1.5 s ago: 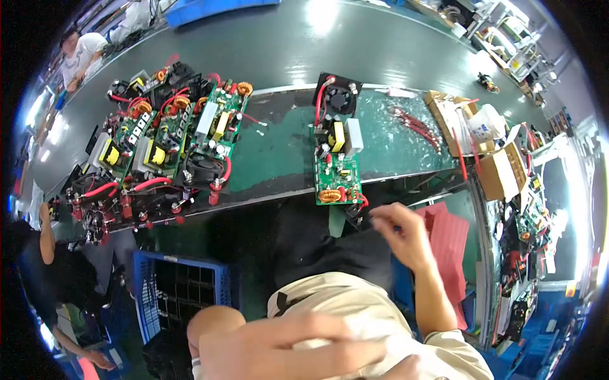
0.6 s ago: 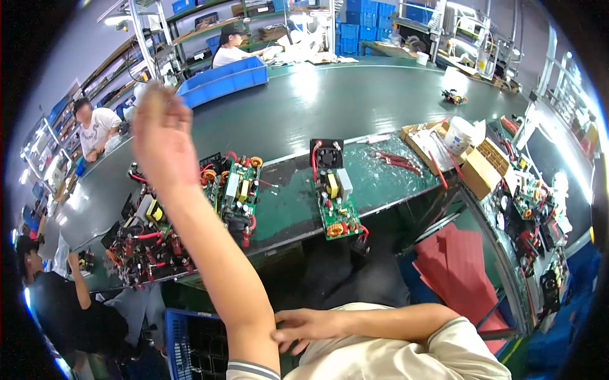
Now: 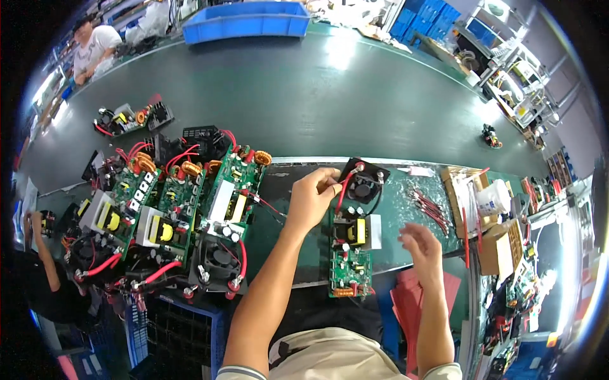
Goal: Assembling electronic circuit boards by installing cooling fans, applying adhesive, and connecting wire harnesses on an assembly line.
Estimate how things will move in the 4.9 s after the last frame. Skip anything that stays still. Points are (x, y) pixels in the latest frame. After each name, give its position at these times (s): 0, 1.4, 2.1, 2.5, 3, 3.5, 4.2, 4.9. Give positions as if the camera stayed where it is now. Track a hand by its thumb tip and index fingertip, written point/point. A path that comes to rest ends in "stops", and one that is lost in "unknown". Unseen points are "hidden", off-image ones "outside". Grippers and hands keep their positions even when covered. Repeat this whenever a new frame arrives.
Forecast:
black cooling fan panel: (363, 183) (370, 180) (373, 181) (370, 183) (364, 184) (367, 183) (378, 179) (368, 180)
left hand: (339, 187)/(336, 174) (349, 189)/(348, 187) (354, 186)/(354, 185) (356, 198)/(355, 196) (349, 190)/(351, 190) (242, 82)/(255, 74) (356, 197)/(342, 173) (359, 201)/(354, 194)
right hand: (405, 239)/(405, 226) (387, 185)/(389, 176) (388, 187)/(389, 179) (385, 190)/(386, 180) (384, 190)/(388, 178) (289, 299)/(274, 251) (382, 206)/(381, 200) (364, 215)/(362, 210)

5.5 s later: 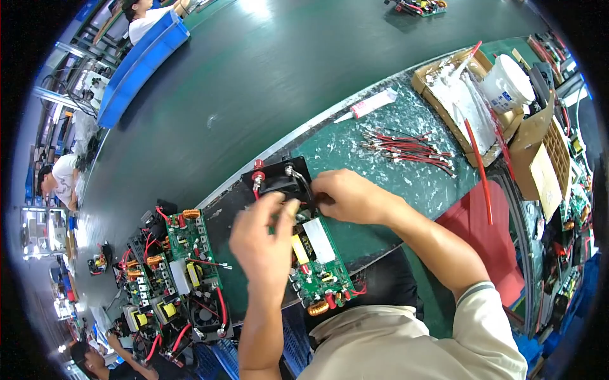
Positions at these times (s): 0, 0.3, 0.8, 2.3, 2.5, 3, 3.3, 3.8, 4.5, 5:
black cooling fan panel: (282, 184) (285, 184) (300, 196) (300, 196) (305, 195) (303, 196) (306, 197) (304, 199) stops
left hand: (291, 206)/(278, 195) (280, 191)/(270, 162) (311, 246)/(294, 192) (315, 254)/(310, 205) (316, 251)/(312, 203) (311, 251)/(308, 205) (313, 252)/(311, 206) (308, 251)/(308, 210) (296, 244)/(307, 203) (295, 246)/(305, 206)
right hand: (321, 204)/(320, 198) (320, 212)/(314, 201) (326, 195)/(319, 192) (316, 205)/(311, 202) (313, 207)/(312, 204) (315, 210)/(311, 210) (315, 208)/(311, 205) (314, 207)/(310, 205) stops

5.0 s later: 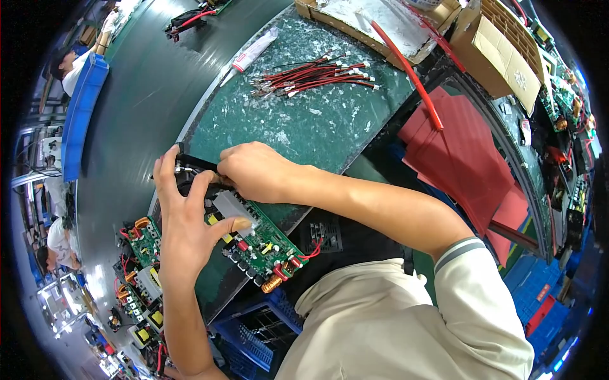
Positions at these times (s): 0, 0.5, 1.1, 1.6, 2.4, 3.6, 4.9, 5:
green circuit board: (253, 240) (255, 240) (254, 241) (252, 238) (239, 235) (238, 228) stops
black cooling fan panel: (190, 175) (193, 168) (191, 168) (191, 168) (173, 186) (175, 198) stops
white and pink glue tube: (253, 52) (253, 52) (253, 52) (253, 52) (279, 48) (248, 172) (243, 180) (243, 180)
left hand: (225, 221)/(211, 178) (230, 220)/(213, 173) (231, 220)/(211, 174) (232, 220)/(211, 175) (204, 196)/(165, 167) (236, 237)/(203, 205) unknown
right hand: (235, 180)/(233, 180) (227, 178)/(230, 171) (238, 180)/(232, 174) (237, 179)/(232, 179) (283, 28)/(299, 26) (244, 157)/(234, 158) (242, 163)/(236, 169) (243, 162)/(235, 168)

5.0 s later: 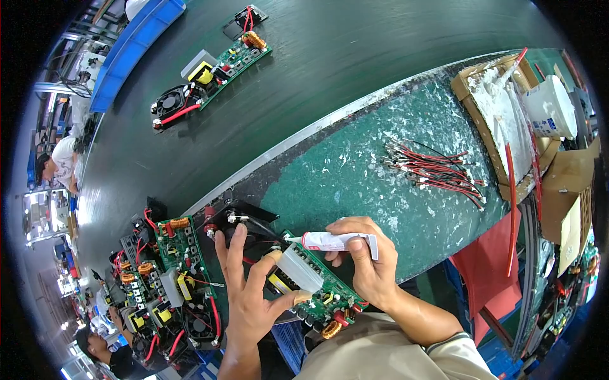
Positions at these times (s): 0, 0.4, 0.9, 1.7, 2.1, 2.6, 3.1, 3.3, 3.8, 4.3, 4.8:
green circuit board: (310, 284) (311, 284) (304, 293) (300, 288) (295, 267) (280, 282) stops
black cooling fan panel: (244, 231) (244, 231) (239, 227) (245, 244) (235, 265) (226, 275) (215, 287) stops
black socket panel: hidden hidden hidden (405, 294) (387, 160) (373, 146) (401, 191) (412, 206) stops
white and pink glue tube: (334, 242) (375, 197) (423, 138) (430, 110) stops
left hand: (308, 296)/(275, 255) (310, 296)/(276, 256) (246, 280)/(255, 243) (243, 216)/(245, 209) (233, 252)/(217, 233) (234, 326)/(233, 311) outside outside (303, 307)/(294, 300) (335, 314)/(345, 308) (387, 351)/(396, 338)

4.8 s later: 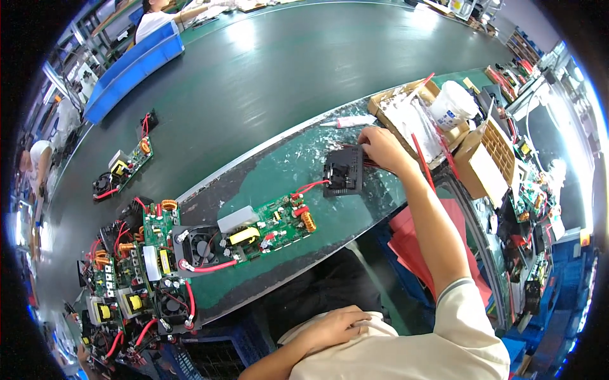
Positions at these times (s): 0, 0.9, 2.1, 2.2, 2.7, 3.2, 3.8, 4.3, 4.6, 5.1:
red and black wire harness: hidden (348, 174) (272, 220) (277, 229) (305, 226) (302, 230) (307, 224) (288, 206) (285, 209) (281, 212)
left hand: (364, 332)/(369, 321) (323, 220)/(312, 191) (261, 233)/(239, 203) (269, 240)/(245, 210) (273, 245)/(259, 225) (269, 250)/(253, 225) (284, 294)/(293, 272) (275, 268)/(265, 237) (285, 273)/(275, 236) (263, 252)/(252, 229)
right hand: (364, 145)/(362, 142) (375, 169)/(379, 165) (286, 212)/(276, 200) (290, 215)/(283, 217) (293, 231)/(286, 228) (285, 238)/(279, 231) (290, 232)/(287, 226) (274, 218)/(273, 215) (271, 222)/(269, 219) (271, 224)/(268, 220)

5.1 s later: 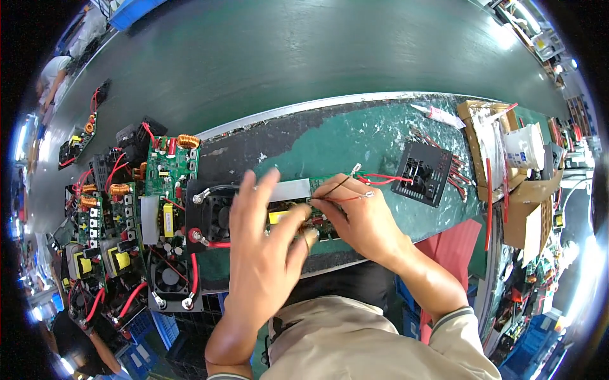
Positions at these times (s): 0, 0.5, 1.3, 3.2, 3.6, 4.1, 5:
black socket panel: (422, 174) (422, 174) (422, 174) (429, 188) (441, 180) (429, 192) (406, 163)
red and black wire harness: (338, 194) (331, 182) (318, 174) (360, 213) (354, 208) (343, 204) (374, 193)
left hand: (305, 240)/(302, 210) (313, 202)/(316, 187) (303, 199)/(303, 190) (351, 227)/(368, 219) (358, 213)/(365, 202) (350, 206)/(356, 196) (361, 199)/(372, 188)
right hand: (322, 205)/(320, 197) (324, 207)/(321, 195) (340, 213)/(320, 199) (411, 206)/(416, 197) (441, 202)/(437, 172) (443, 180)/(431, 157) (394, 190)/(384, 174)

